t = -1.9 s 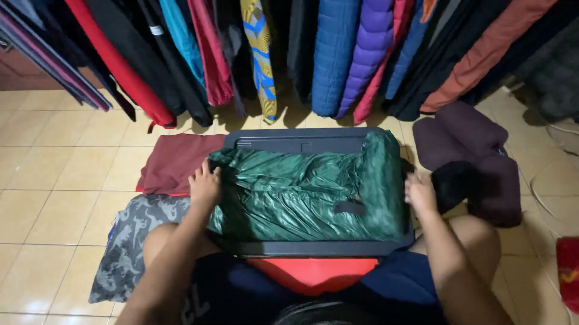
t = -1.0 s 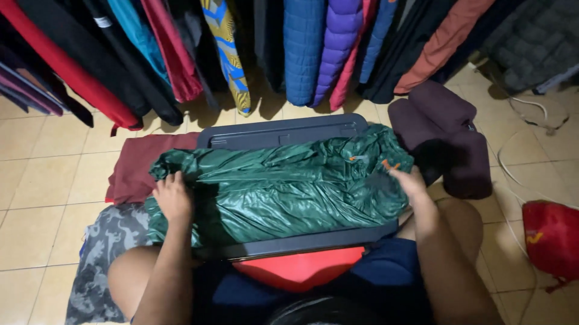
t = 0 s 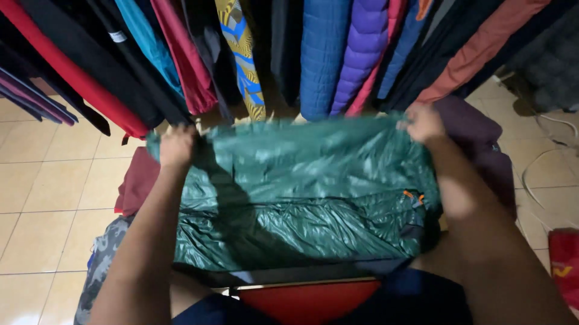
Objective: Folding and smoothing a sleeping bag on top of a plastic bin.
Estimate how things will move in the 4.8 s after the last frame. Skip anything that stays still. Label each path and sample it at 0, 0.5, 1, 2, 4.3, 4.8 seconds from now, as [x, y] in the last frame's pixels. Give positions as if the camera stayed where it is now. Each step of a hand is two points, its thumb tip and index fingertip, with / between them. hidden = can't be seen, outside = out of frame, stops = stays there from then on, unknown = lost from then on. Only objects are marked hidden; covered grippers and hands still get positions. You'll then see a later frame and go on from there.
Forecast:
green sleeping bag with blue lining: [299, 191] [293, 190] [301, 196] [327, 177] [299, 193] [301, 189]
left hand: [191, 139]/[191, 135] [259, 239]/[250, 209] [215, 266]/[218, 219] [205, 217]/[206, 195] [153, 242]/[153, 240] [256, 251]/[269, 219]
right hand: [404, 129]/[407, 113] [360, 214]/[363, 191] [394, 261]/[381, 222] [396, 234]/[386, 224] [412, 228]/[405, 209] [415, 206]/[437, 207]

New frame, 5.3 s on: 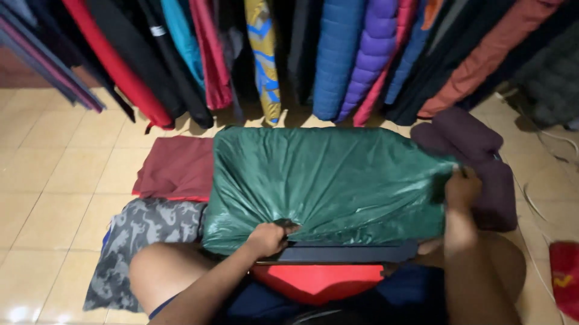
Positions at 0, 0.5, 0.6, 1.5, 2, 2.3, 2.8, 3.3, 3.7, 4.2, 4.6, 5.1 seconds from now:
green sleeping bag with blue lining: [321, 185] [316, 178] [317, 181] [318, 185] [298, 178] [311, 178] [306, 182] [316, 179] [313, 179] [327, 171] [331, 175] [331, 179]
left hand: [283, 244]/[293, 228] [260, 201]/[243, 194] [254, 205]/[244, 197] [279, 240]/[284, 208] [195, 200]/[193, 194] [274, 224]/[287, 189] [293, 229]/[289, 214] [264, 203]/[269, 191] [251, 199]/[254, 189] [402, 207]/[407, 192] [411, 203]/[414, 191] [421, 227]/[418, 226]
right hand: [451, 166]/[456, 170] [280, 227]/[274, 214] [302, 218]/[299, 207] [365, 227]/[361, 220] [384, 202]/[383, 196] [380, 200]/[379, 194] [372, 202]/[369, 194] [395, 210]/[409, 197] [407, 217]/[410, 216] [417, 196]/[417, 183] [418, 192]/[417, 187] [420, 187]/[422, 184]

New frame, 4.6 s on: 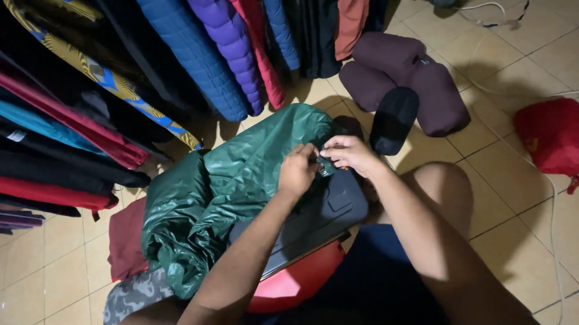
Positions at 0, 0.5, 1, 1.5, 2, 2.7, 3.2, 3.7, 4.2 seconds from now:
left hand: [320, 169]/[316, 158] [331, 190]/[328, 191] [316, 177]/[300, 158] [308, 175]/[297, 158] [238, 200]/[233, 181] [346, 163]/[326, 162] [328, 168]/[330, 162] [287, 192]/[289, 188] [260, 212]/[262, 208]
right hand: [325, 153]/[325, 147] [331, 144]/[332, 139] [330, 141]/[329, 135] [342, 145]/[345, 124] [351, 140]/[353, 136] [327, 151]/[331, 156] [331, 145]/[337, 152] [315, 162]/[314, 144] [308, 191]/[298, 171]

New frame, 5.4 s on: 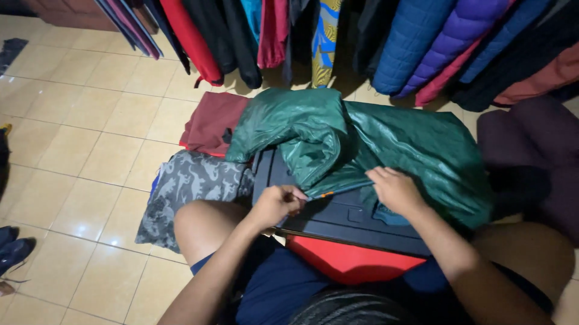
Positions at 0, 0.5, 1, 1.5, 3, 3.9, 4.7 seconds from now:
green sleeping bag with blue lining: [357, 149] [351, 148] [352, 153] [353, 149] [349, 142] [363, 144] [375, 152]
left hand: [299, 205]/[302, 199] [300, 152]/[310, 144] [296, 185]/[293, 184] [373, 196]/[348, 180] [277, 168]/[278, 168] [264, 163]/[262, 165] [272, 162]/[271, 164]
right hand: [376, 184]/[369, 177] [436, 181]/[425, 165] [433, 198]/[421, 183] [424, 195]/[420, 184] [412, 180]/[417, 179] [445, 166]/[445, 157] [318, 181]/[314, 176]

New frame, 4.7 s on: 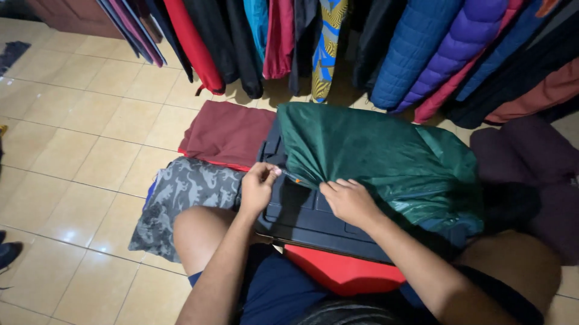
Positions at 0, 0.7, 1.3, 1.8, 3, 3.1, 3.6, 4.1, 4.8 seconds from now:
green sleeping bag with blue lining: [385, 167] [380, 160] [374, 162] [373, 163] [344, 162] [343, 150] [341, 166] [336, 169] [342, 166]
left hand: [281, 172]/[280, 174] [299, 177]/[300, 180] [263, 158]/[265, 160] [247, 155]/[242, 150] [238, 181]/[244, 159] [197, 175]/[201, 157] [298, 212]/[299, 182] [273, 194]/[288, 182] [300, 202]/[303, 164]
right hand: [326, 192]/[322, 187] [354, 208]/[365, 179] [392, 220]/[387, 215] [455, 210]/[454, 197] [421, 124]/[413, 119] [470, 104]/[464, 101] [336, 191]/[350, 164] [417, 169]/[403, 157] [372, 190]/[372, 168]

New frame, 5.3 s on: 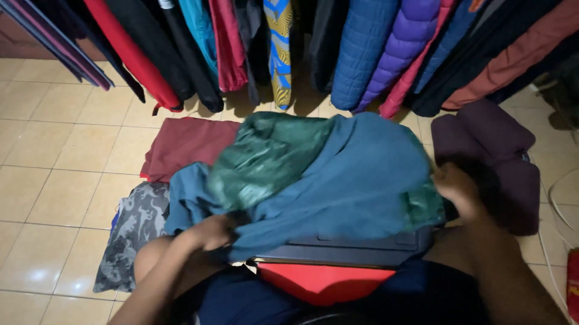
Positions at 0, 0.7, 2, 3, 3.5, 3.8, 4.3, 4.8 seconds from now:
green sleeping bag with blue lining: [312, 181] [331, 194] [324, 191] [332, 199] [331, 184] [314, 182] [324, 187] [315, 187]
left hand: [232, 239]/[234, 235] [249, 191]/[249, 185] [241, 230]/[245, 231] [228, 206]/[233, 204] [204, 136]/[200, 117] [263, 194]/[258, 169] [293, 196]/[291, 156] [251, 198]/[250, 197]
right hand: [429, 180]/[435, 177] [486, 209]/[439, 172] [371, 242]/[369, 246] [441, 246]/[440, 243] [455, 136]/[482, 108] [413, 184]/[433, 170] [352, 241]/[345, 236] [408, 201]/[422, 171]

